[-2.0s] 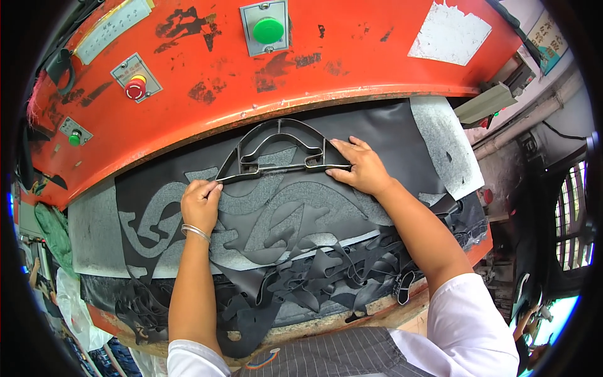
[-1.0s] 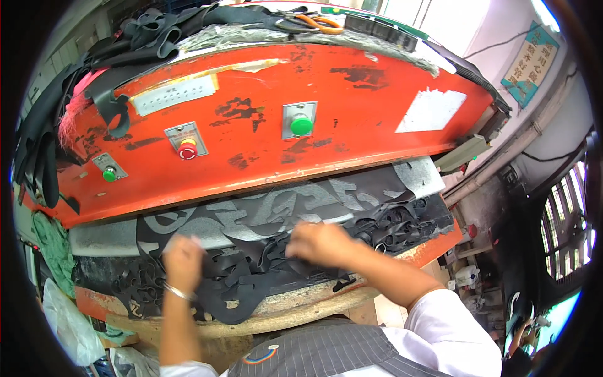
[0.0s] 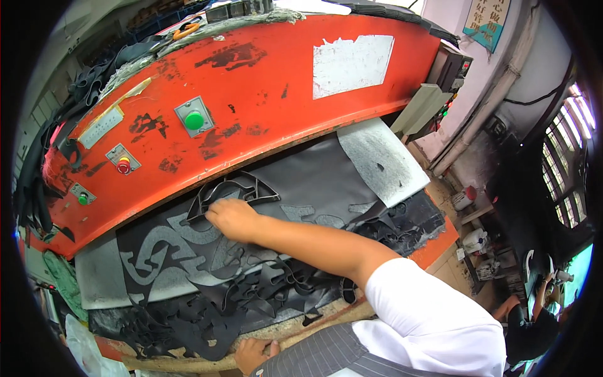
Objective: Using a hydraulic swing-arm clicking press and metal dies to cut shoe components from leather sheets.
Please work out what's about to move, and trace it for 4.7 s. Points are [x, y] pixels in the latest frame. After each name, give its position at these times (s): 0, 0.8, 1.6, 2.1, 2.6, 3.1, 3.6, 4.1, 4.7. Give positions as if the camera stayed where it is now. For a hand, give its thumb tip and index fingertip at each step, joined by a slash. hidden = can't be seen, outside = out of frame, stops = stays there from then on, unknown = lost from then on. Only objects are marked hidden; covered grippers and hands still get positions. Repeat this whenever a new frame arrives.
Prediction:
large curved metal cutting die: [233, 194] [230, 188] [316, 183] [306, 186] [305, 189] [317, 190] [312, 191] [310, 194] [315, 186]
sliding press table with white cutting board: [264, 250] [284, 250] stops
left hand: [274, 343]/[267, 342] [266, 346]/[261, 347] [246, 318]/[245, 321] [268, 214]/[260, 205] [272, 219]/[263, 207] [284, 216]/[273, 204] [285, 216]/[277, 208] [297, 221]/[283, 202] [304, 218]/[289, 200]
right hand: [216, 228]/[215, 223] [189, 210]/[190, 208] [352, 160]/[354, 161] [343, 184]/[350, 150] [346, 192]/[340, 162] [349, 205]/[357, 185] [333, 190]/[325, 165] [350, 200]/[355, 184] [356, 198]/[362, 181]

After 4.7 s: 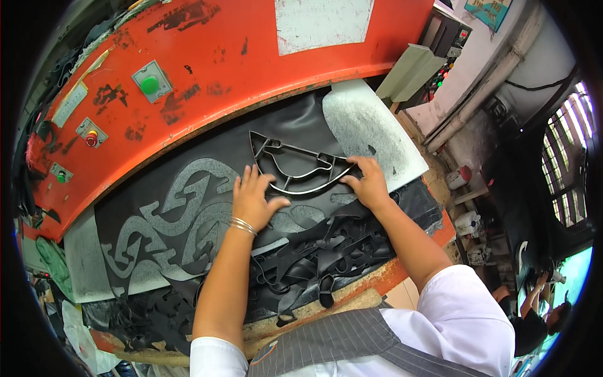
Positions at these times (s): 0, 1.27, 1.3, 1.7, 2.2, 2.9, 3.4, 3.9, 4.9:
large curved metal cutting die: [297, 166] [300, 163] [301, 161] [300, 164] [300, 176] [288, 164] [280, 165] [279, 170] [290, 185]
right hand: [342, 180]/[350, 162] [350, 182]/[360, 167] [350, 182]/[359, 167] [351, 178]/[360, 156] [275, 164]/[274, 163] [325, 160]/[331, 160] [317, 162]/[324, 156] [329, 216]/[332, 175] [315, 215]/[328, 176]

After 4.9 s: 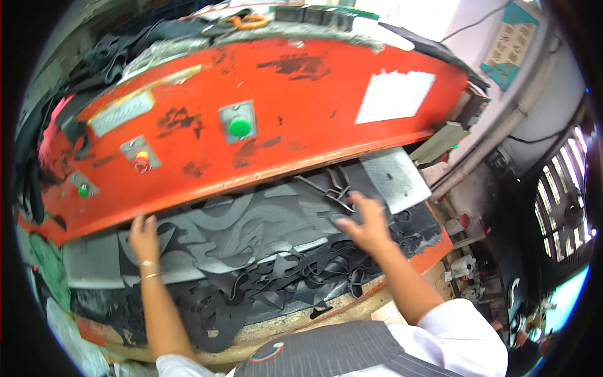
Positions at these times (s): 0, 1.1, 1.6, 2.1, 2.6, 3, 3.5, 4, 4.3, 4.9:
large curved metal cutting die: [330, 187] [330, 187] [330, 187] [330, 187] [297, 178] [332, 167] [338, 171] [338, 168] [338, 168] [339, 162]
sliding press table with white cutting board: [262, 259] [262, 259] [262, 271] [271, 256] [308, 238] stops
left hand: [151, 217]/[143, 210] [106, 239]/[84, 230] [275, 318]/[272, 312] [268, 316]/[262, 319] [331, 249]/[323, 227] [333, 250]/[326, 225] [338, 241]/[333, 222] [341, 225]/[337, 215] [343, 228]/[338, 217] [324, 215]/[320, 202]
right hand: [333, 226]/[346, 193] [235, 178]/[249, 173] [302, 313]/[311, 292] [305, 306]/[311, 290] [299, 205]/[300, 178] [333, 184]/[339, 166] [351, 220]/[352, 183] [348, 222]/[349, 186] [349, 224]/[350, 188] [328, 209]/[331, 173]

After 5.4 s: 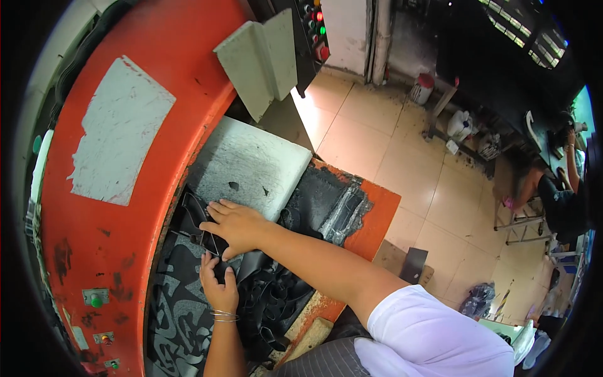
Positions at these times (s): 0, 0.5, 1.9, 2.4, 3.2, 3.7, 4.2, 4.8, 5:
large curved metal cutting die: [201, 222] [217, 235] [233, 217] [213, 223] [207, 242] [233, 232] [237, 239] stops
left hand: [229, 271]/[218, 259] [259, 274]/[246, 264] [283, 251]/[274, 243] [201, 234]/[189, 225] [203, 236]/[193, 230] [223, 210]/[216, 204] [231, 266]/[225, 252] [146, 373]/outside [175, 364]/[166, 368]
right hand: [230, 258]/[204, 222] [258, 260]/[232, 228] [305, 213]/[278, 190] [282, 252]/[249, 216] [286, 255]/[256, 217] [308, 223]/[282, 185] [310, 221]/[282, 180] [170, 305]/[168, 290] [244, 331]/[242, 315]

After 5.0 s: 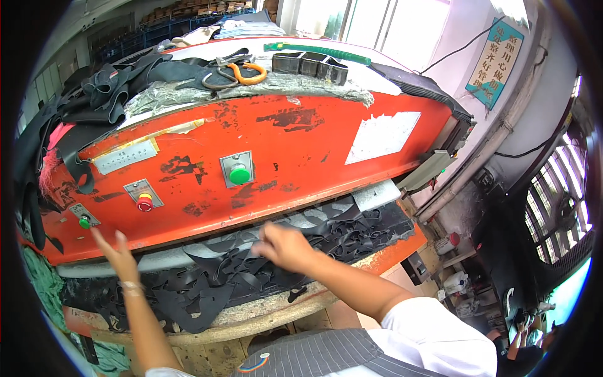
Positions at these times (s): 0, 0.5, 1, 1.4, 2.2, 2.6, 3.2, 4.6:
large curved metal cutting die: [325, 186] [325, 186] [325, 186] [306, 170] [312, 171] [368, 201] [325, 320] [264, 303]
cut black leather pieces: hidden hidden hidden [180, 348] [294, 302] [295, 297] [269, 294] outside
left hand: [115, 239]/[96, 233] [271, 322]/[263, 318] [240, 323]/[215, 308] [171, 344]/[168, 340] [290, 299]/[293, 291] [312, 292]/[300, 279] [309, 303]/[272, 282] outside
right hand: [253, 254]/[264, 241] [299, 313]/[294, 305] [320, 222]/[326, 201] [306, 193]/[315, 170] [325, 188]/[330, 178] [375, 230]/[371, 222] [332, 314]/[309, 287] [288, 274]/[273, 260]

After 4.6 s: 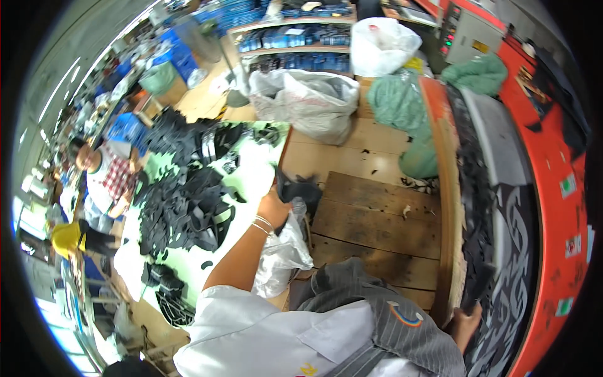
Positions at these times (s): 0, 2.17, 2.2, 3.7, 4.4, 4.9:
large curved metal cutting die: [478, 287] [506, 234] stops
small oval metal cutting die: hidden [464, 316] [462, 316] [480, 330] hidden hidden
black leather sheet with cutouts: [509, 273] [504, 282] [504, 282] [489, 271] stops
sliding press table with white cutting board: [481, 226] [481, 226] [481, 226] [481, 226] [481, 226] [459, 269]
left hand: [288, 203]/[277, 192] [480, 323]/[480, 323] [485, 320]/[482, 321] [471, 318]/[477, 321] [526, 115]/[514, 94] [441, 262]/[443, 260]
right hand: [457, 308]/[468, 298] [437, 326]/[452, 316] [435, 324]/[450, 313] [461, 325]/[481, 335] [524, 280]/[529, 295] [420, 290]/[429, 299]

